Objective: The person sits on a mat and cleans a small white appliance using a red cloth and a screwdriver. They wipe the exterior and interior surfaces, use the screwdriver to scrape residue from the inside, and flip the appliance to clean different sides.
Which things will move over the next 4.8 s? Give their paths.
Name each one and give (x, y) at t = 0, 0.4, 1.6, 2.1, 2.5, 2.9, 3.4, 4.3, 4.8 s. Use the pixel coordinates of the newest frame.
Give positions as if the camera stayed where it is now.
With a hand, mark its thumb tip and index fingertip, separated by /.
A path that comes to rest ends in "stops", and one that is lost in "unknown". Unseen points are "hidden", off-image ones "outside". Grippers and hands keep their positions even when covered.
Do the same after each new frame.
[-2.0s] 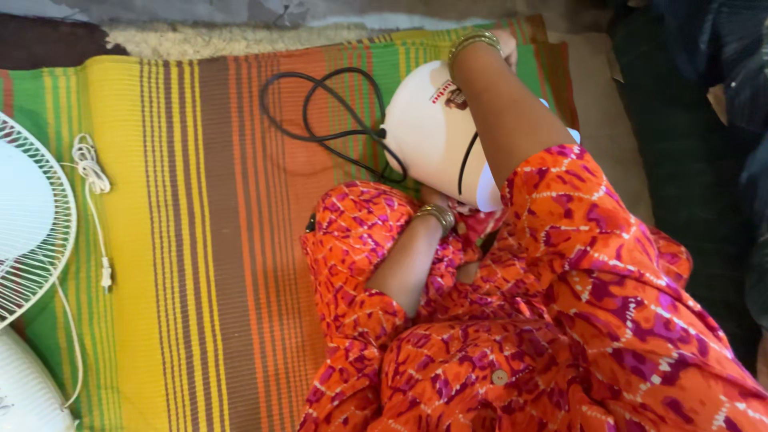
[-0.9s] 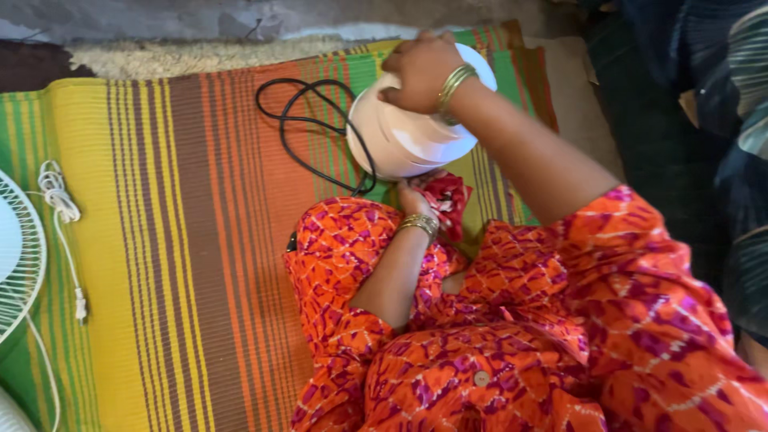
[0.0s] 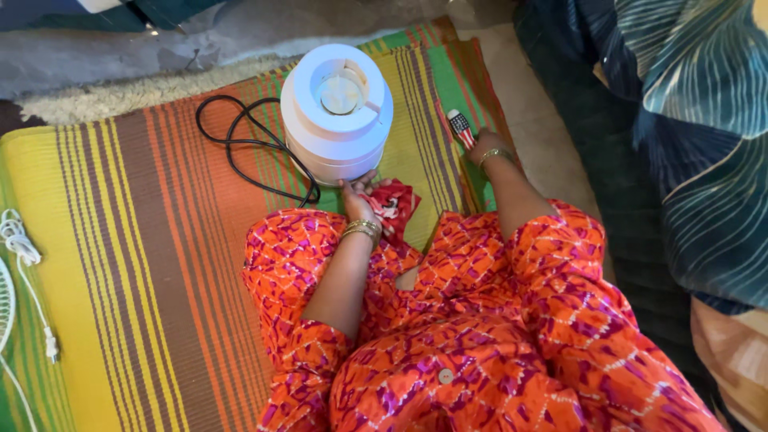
red patterned cloth: (392, 206) (403, 209) (378, 205) (588, 138) (387, 217) (544, 136) (381, 196) (539, 107) (506, 137)
screwdriver with flag-pattern handle: (464, 134) (427, 120) (418, 132) stops
left hand: (340, 181)/(376, 174) (350, 179)/(377, 172) (345, 178)/(341, 164) (342, 178)/(339, 166) (347, 176)/(346, 167) (351, 178)/(351, 169) (347, 181)/(350, 174) (354, 185)/(356, 178) (259, 135)/(237, 132)
right hand: (466, 156)/(479, 143) (441, 123)/(456, 91) (392, 222)/(364, 197) (510, 169)/(510, 143) (403, 236)/(398, 223) (500, 176)/(506, 157) (407, 206)/(389, 191) (559, 107)/(565, 101) (523, 96)/(527, 99)

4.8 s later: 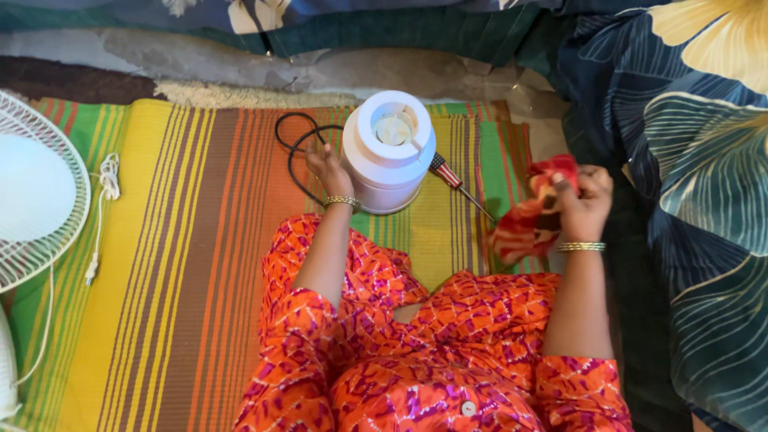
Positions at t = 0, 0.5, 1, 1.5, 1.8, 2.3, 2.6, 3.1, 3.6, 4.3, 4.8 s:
white mixer grinder base with black cord: (388, 152) (380, 152) (376, 162) (389, 172) (392, 175) (377, 193) (373, 194) (365, 172) (375, 162) (424, 198) (438, 196)
red patterned cloth: (535, 210) (436, 205) (408, 232) (427, 221) (438, 219) (433, 237) (422, 239) (422, 231) (462, 226) (489, 241) (493, 221)
left hand: (327, 147)/(310, 141) (334, 144)/(340, 131) (322, 142)/(342, 139) (347, 143)/(361, 153) (355, 138)/(369, 137) (367, 135)/(388, 148) (368, 134)/(389, 150) (345, 144)/(368, 139) (363, 161)/(389, 141) (437, 184)/(463, 172) (453, 159)/(468, 151)
right hand: (558, 179)/(562, 183) (457, 165)/(461, 162) (423, 181)/(423, 173) (455, 168)/(446, 172) (442, 177)/(452, 188) (411, 224)/(433, 230) (400, 228)/(424, 232) (404, 212)/(403, 224) (458, 183)/(464, 188) (484, 200)/(500, 205) (515, 163)/(515, 173)

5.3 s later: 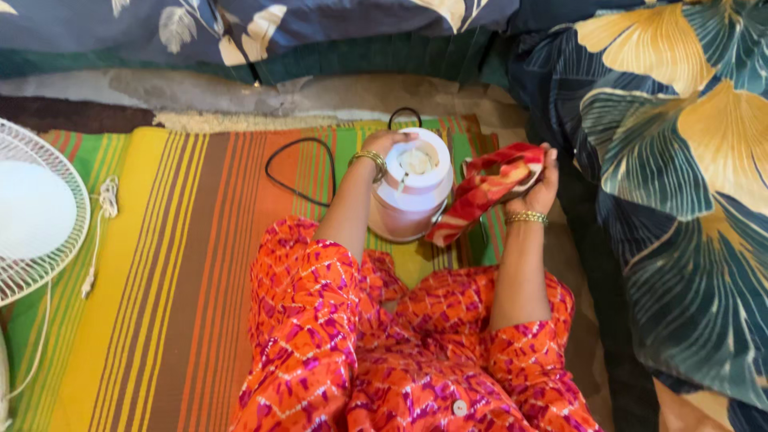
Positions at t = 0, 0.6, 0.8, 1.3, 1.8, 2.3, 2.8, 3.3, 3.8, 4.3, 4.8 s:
white mixer grinder base with black cord: (410, 185) (414, 194) (412, 200) (418, 199) (417, 187) stops
red patterned cloth: (486, 190) (482, 202) (478, 204) (453, 218) (450, 211) (463, 175) (455, 209) (475, 213) (419, 199) (412, 259) (419, 232)
left hand: (414, 137)/(411, 141) (399, 162)/(386, 156) (399, 165)/(392, 159) (411, 170)/(400, 175) (403, 163)/(390, 159) (396, 182)/(389, 161) (376, 194)/(374, 175) (399, 192)/(398, 158) (404, 221)/(405, 182) (392, 249)/(399, 247) (374, 223)/(379, 222)
right hand: (552, 153)/(542, 148) (517, 176)/(522, 160) (506, 181)/(512, 165) (462, 195)/(472, 178) (461, 196)/(470, 177) (464, 184)/(474, 164) (471, 184)/(473, 174) (472, 205)/(480, 198) (434, 195)/(437, 182) (449, 248)/(447, 242) (496, 225)/(492, 223)

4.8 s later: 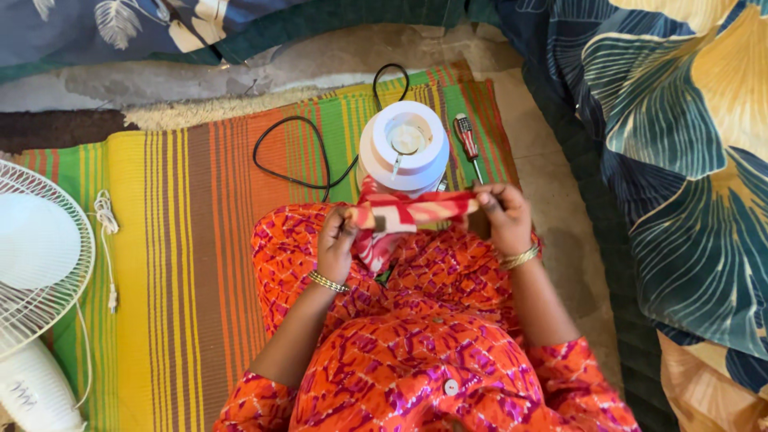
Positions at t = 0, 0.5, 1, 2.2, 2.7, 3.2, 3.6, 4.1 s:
red patterned cloth: (402, 218) (382, 176) (383, 150) (389, 172) (393, 180) (397, 179) stops
screwdriver with flag-pattern handle: (469, 146) (469, 146) (469, 137) (559, 128) (467, 127) (446, 123) (435, 88) (424, 104)
left hand: (352, 218)/(358, 214) (346, 199)/(346, 186) (363, 175)/(359, 143) (417, 145)/(421, 134) (419, 144)/(421, 133) (417, 145)/(411, 92) (415, 142)/(403, 91) (412, 140)/(404, 92)
right hand: (483, 197)/(479, 195) (424, 108)/(420, 95) (480, 149)/(484, 139) (561, 127)/(601, 108) (471, 140)/(494, 110) (429, 129)/(448, 105) (419, 85)/(431, 70) (404, 118)/(415, 97)

